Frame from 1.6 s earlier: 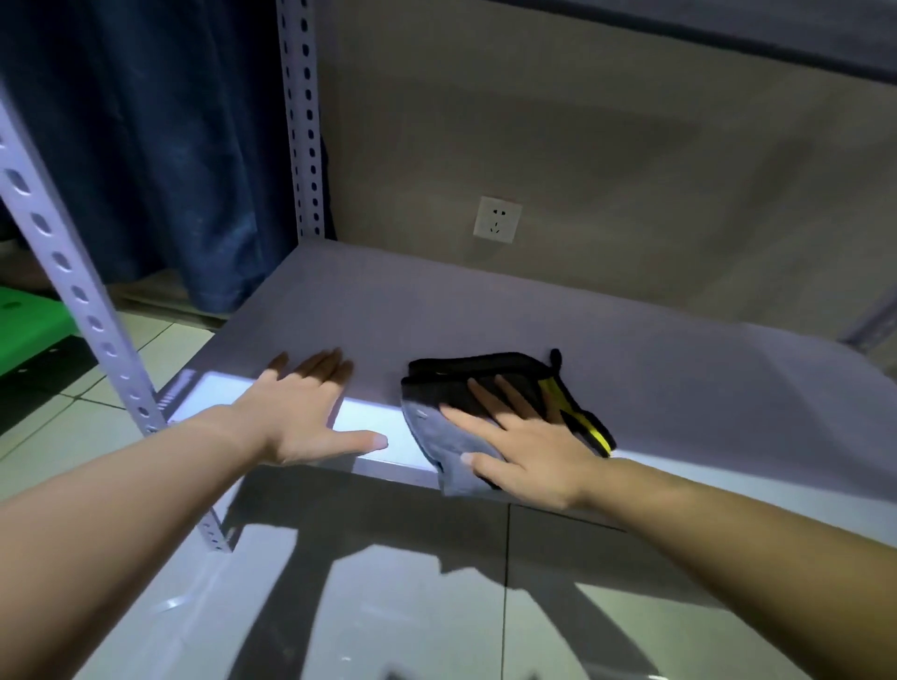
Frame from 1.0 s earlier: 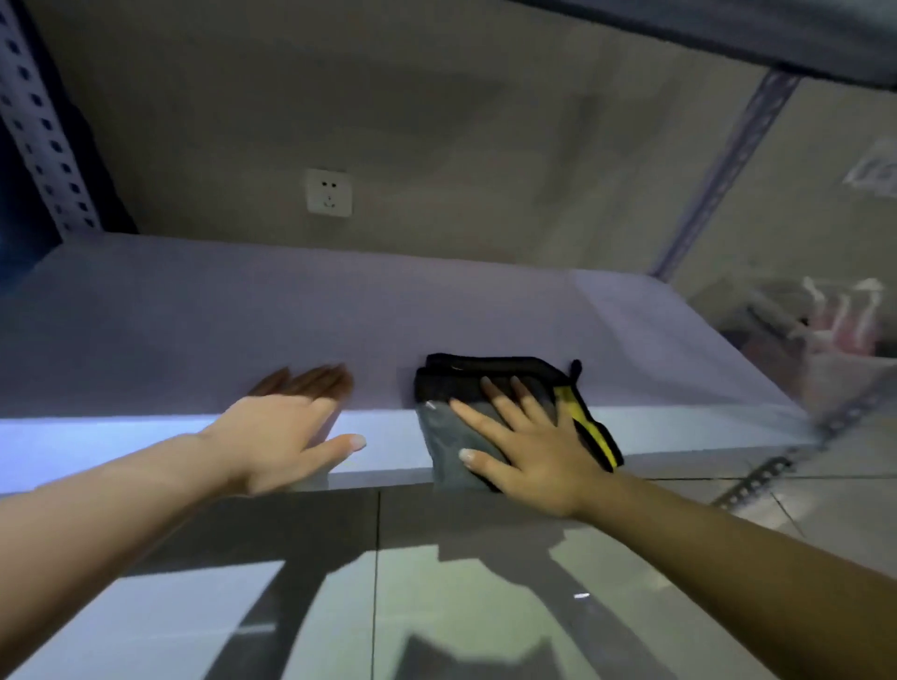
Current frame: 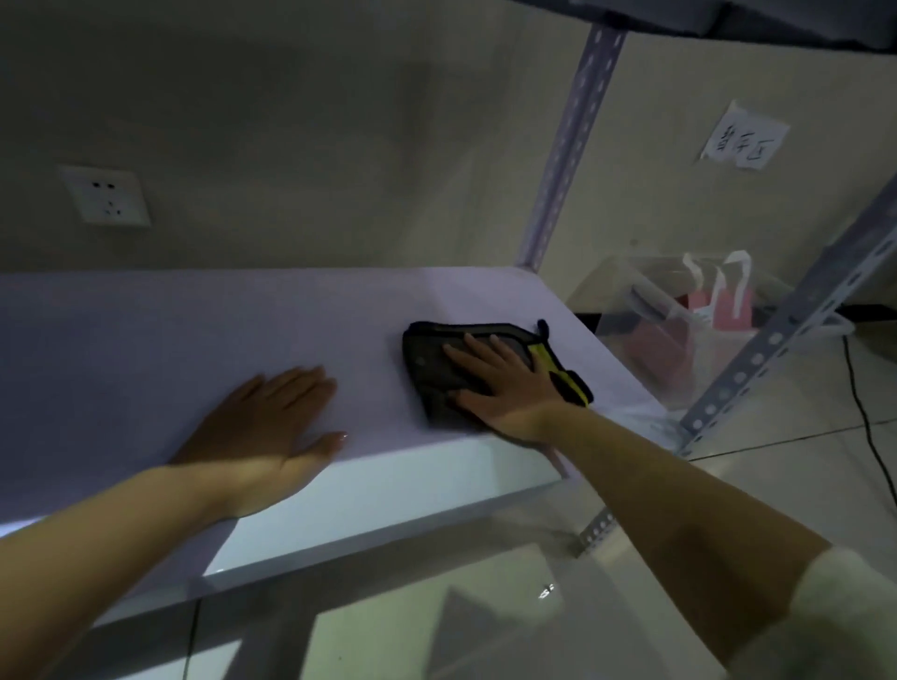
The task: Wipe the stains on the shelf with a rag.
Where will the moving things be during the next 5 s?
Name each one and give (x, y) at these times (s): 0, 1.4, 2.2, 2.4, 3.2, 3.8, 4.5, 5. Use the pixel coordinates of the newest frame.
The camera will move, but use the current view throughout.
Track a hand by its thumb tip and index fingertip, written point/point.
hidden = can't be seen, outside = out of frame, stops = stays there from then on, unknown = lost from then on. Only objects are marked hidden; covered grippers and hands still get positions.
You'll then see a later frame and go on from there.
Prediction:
gray and yellow rag: (484, 372) (33, 425) outside outside outside outside (357, 482) (501, 470)
left hand: (344, 440)/(336, 374) outside outside outside outside outside (181, 488)/(178, 434) (370, 522)/(366, 431)
right hand: (452, 387)/(448, 342) outside outside outside outside outside (282, 570)/(303, 451) (474, 528)/(465, 442)

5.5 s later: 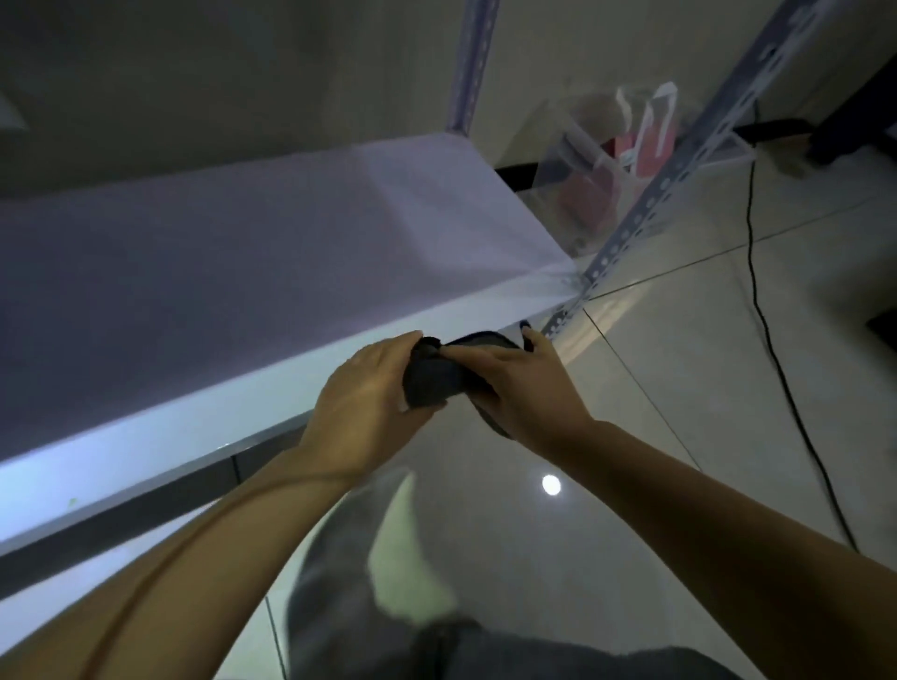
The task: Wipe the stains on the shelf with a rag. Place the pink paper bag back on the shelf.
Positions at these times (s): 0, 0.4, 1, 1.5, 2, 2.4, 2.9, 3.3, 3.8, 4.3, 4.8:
right hand: (465, 386)/(449, 352) outside/(771, 214) unknown

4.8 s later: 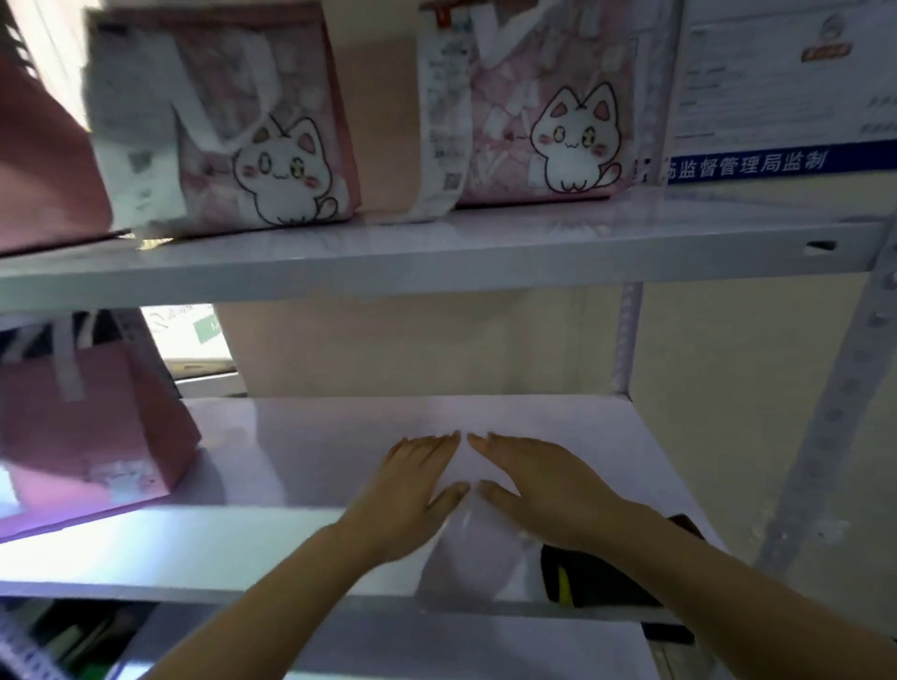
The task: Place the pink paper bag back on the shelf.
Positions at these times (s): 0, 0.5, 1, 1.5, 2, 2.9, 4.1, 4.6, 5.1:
pink patterned cat tote bag: (39, 168) (39, 168) (39, 168) (39, 168) (23, 162) (20, 156) outside stops
left hand: (466, 483)/(459, 426) (148, 455)/(179, 374) outside outside outside outside outside (103, 131)/(101, 77) (128, 130)/(82, 74)
right hand: (479, 480)/(467, 426) (148, 432)/(173, 364) outside outside outside outside (114, 153)/(117, 108) (256, 159)/(274, 121) (269, 164)/(307, 131)

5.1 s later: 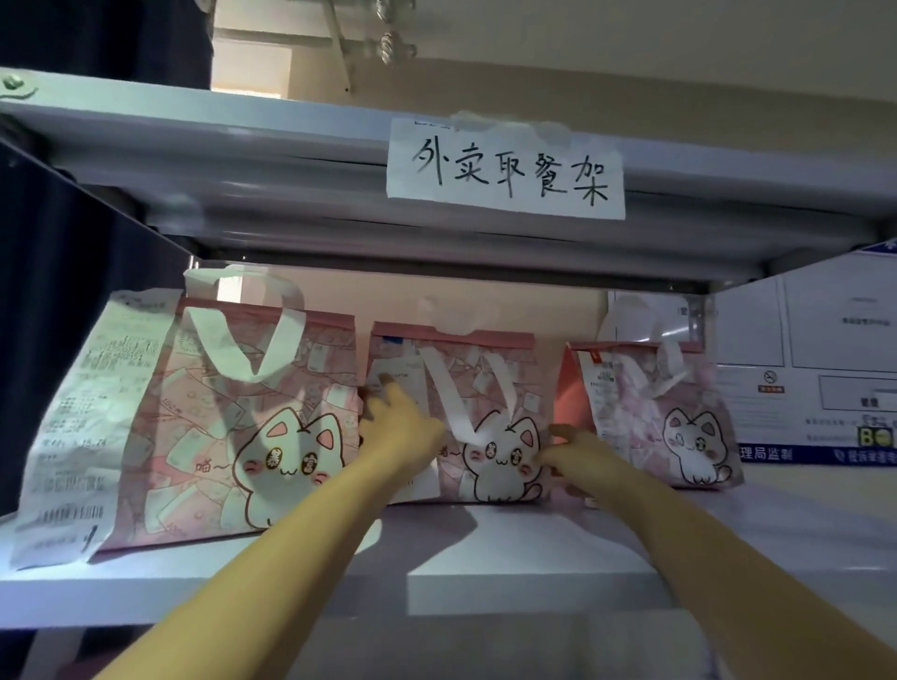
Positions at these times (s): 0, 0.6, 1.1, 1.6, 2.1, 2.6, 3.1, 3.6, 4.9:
pink patterned cat tote bag: (455, 414) (532, 371) (662, 375) (829, 442) (827, 442) (875, 444) (845, 449) (848, 452) (810, 440)
pink patterned cat tote bag: (648, 416) (648, 416) (648, 416) (648, 416) (648, 416) (648, 416) (610, 420) (609, 419) (513, 420)
left hand: (426, 422)/(382, 372) (475, 402)/(454, 341) (589, 397)/(575, 335) (770, 464)/(733, 392) (802, 514)/(745, 435) (701, 433)/(655, 389) (615, 395)/(618, 394) (593, 399)/(595, 409) (398, 393)/(400, 413)
right hand: (530, 457)/(538, 429) (647, 450)/(633, 401) (803, 452)/(788, 400) outside outside (785, 414)/(774, 363) (693, 440)/(694, 395) (697, 439)/(694, 391) (623, 426)/(602, 429)

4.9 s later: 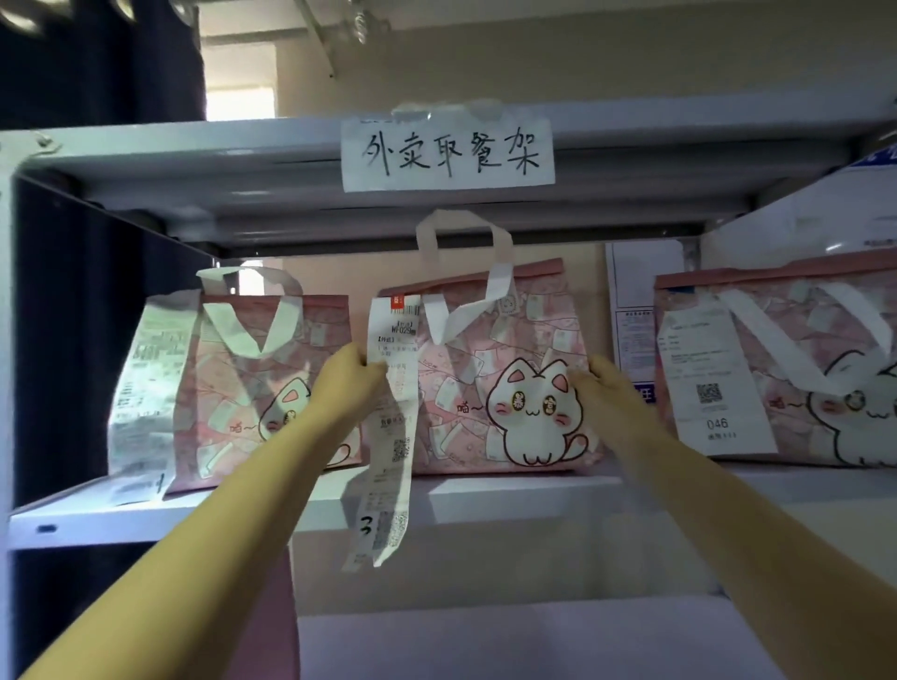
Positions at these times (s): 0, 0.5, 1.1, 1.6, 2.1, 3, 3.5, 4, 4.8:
pink patterned cat tote bag: (792, 365) (792, 365) (792, 365) (792, 365) (792, 365) (792, 365) (792, 365) (792, 365) (773, 364)
pink patterned cat tote bag: (488, 372) (483, 378) (475, 377) (475, 377) (475, 377) (475, 377) (475, 377) (470, 378) (464, 381)
left hand: (379, 357)/(381, 373) (409, 425)/(393, 382) (255, 391)/(255, 342) (135, 414)/(117, 372) (135, 428)/(147, 410) (111, 468)/(57, 403) (345, 443)/(323, 364) (420, 415)/(376, 351) (713, 374)/(696, 326)
right hand: (573, 367)/(555, 372) (572, 373)/(557, 369) (432, 340)/(442, 286) (287, 399)/(302, 352) (276, 414)/(338, 379) (296, 438)/(315, 384) (517, 386)/(543, 351) (551, 397)/(541, 393) (880, 368)/(865, 329)

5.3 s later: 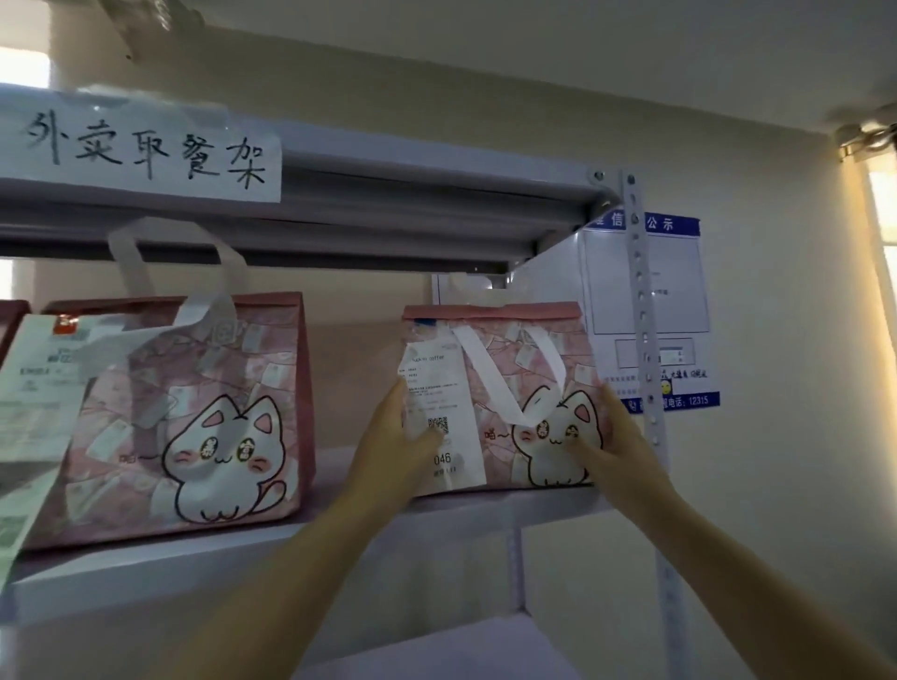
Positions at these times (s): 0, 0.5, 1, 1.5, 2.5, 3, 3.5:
pink patterned cat tote bag: (502, 400) (433, 401) stops
left hand: (437, 436)/(438, 387) (376, 438)/(337, 359) (402, 487)/(384, 405) outside outside outside outside
right hand: (550, 434)/(590, 378) (492, 432)/(512, 376) (450, 489)/(453, 414) outside outside outside outside

